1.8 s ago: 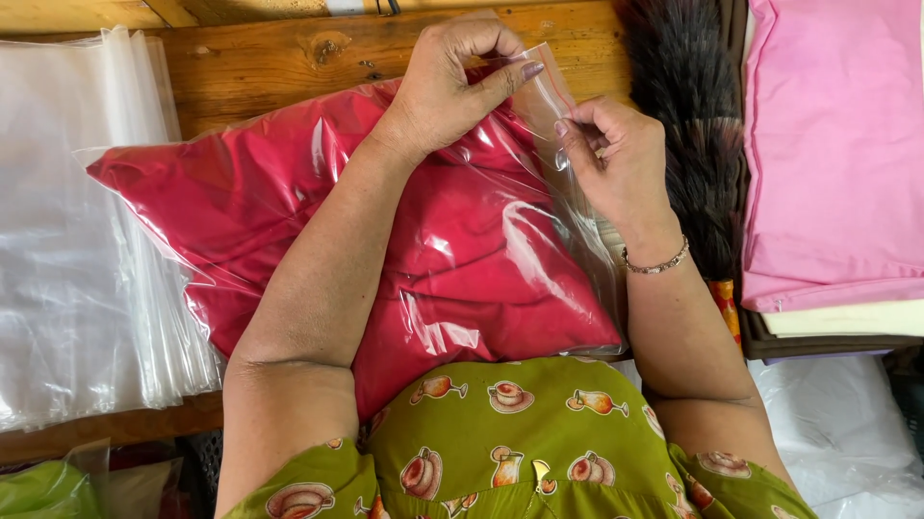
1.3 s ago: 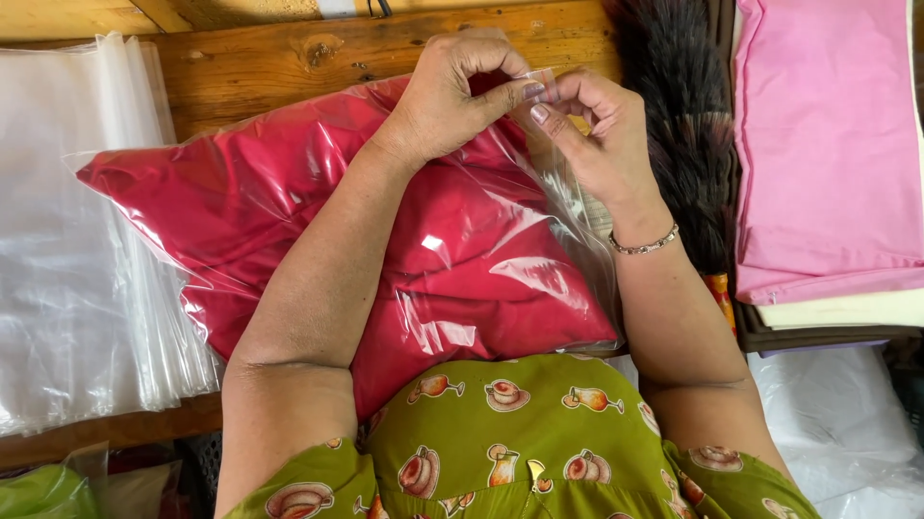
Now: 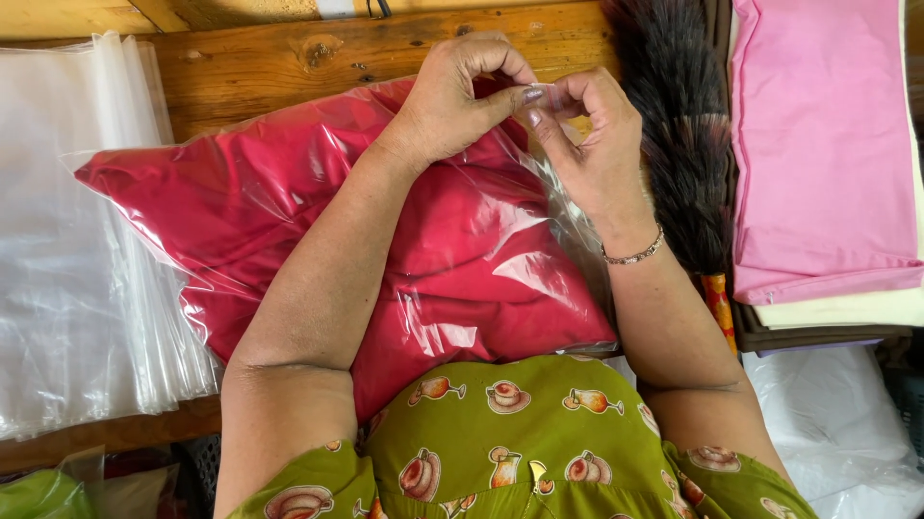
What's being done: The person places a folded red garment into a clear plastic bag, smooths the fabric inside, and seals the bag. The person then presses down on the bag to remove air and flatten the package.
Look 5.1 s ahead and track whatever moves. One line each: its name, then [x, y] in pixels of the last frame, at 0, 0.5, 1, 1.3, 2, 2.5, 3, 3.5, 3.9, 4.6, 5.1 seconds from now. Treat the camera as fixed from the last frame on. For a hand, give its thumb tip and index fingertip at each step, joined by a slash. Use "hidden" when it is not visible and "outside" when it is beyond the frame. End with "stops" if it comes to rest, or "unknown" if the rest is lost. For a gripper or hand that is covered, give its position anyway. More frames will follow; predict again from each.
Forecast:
left hand: [538, 92]/[528, 93] [541, 103]/[529, 101] [538, 101]/[531, 104] [539, 94]/[526, 103] [525, 93]/[517, 93] [519, 86]/[518, 87] [526, 80]/[508, 89] [533, 90]/[524, 97] [535, 84]/[531, 88] [537, 79]/[530, 89] [530, 106]/[528, 110]
right hand: [534, 110]/[551, 105] [534, 111]/[542, 114] [535, 110]/[542, 116] [536, 114]/[540, 118] [532, 124]/[547, 129] [538, 123]/[543, 120] [540, 127]/[546, 127] [539, 116]/[547, 111] [543, 114]/[551, 117] [538, 115]/[542, 113] [536, 119]/[540, 117]

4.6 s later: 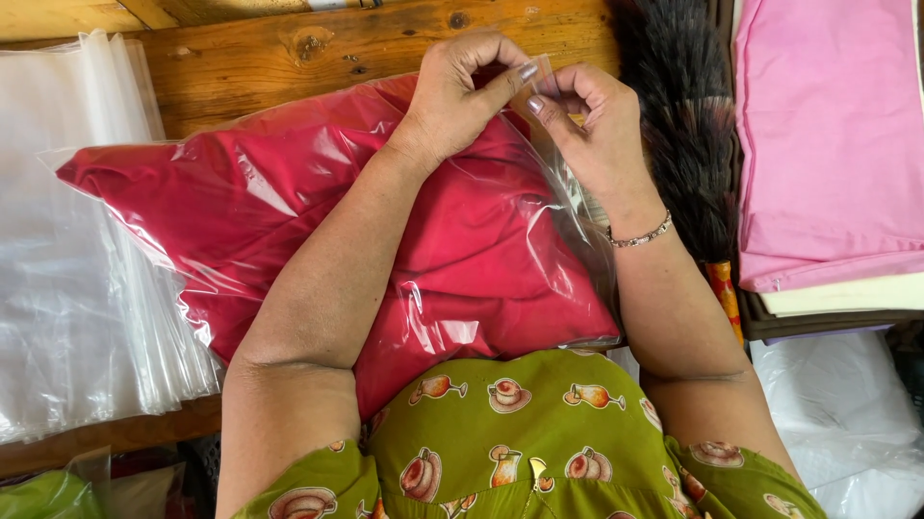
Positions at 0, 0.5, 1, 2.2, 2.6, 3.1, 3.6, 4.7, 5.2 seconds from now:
clear zip bag containing red garment: [410, 225] [408, 225] [407, 224] [408, 224] [408, 226] [409, 224] [409, 222] [374, 199] [366, 195]
left hand: [531, 66]/[525, 76] [526, 95]/[523, 99] [543, 107]/[538, 94] [546, 106]/[536, 86] [530, 91]/[512, 87] [527, 88]/[527, 74] [521, 74]/[510, 62] [570, 127]/[520, 132] [539, 148]/[528, 158]
right hand: [534, 104]/[538, 101] [532, 108]/[536, 105] [535, 115]/[543, 119] [541, 116]/[544, 116] [541, 121]/[549, 126] [548, 131]/[551, 137] [561, 146]/[568, 153] [551, 187]/[589, 186] [531, 194]/[572, 196]

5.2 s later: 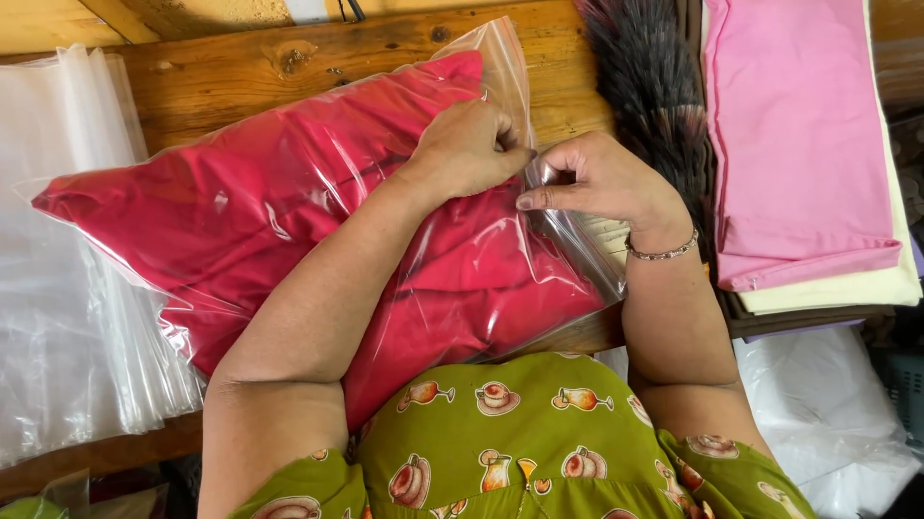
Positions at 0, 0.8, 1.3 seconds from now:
clear zip bag containing red garment: [354, 206] [363, 207] [394, 233]
left hand: [524, 158]/[513, 167] [522, 147]/[507, 133] [525, 169]/[492, 162]
right hand: [517, 202]/[557, 203] [569, 184]/[581, 199] [577, 183]/[567, 189]

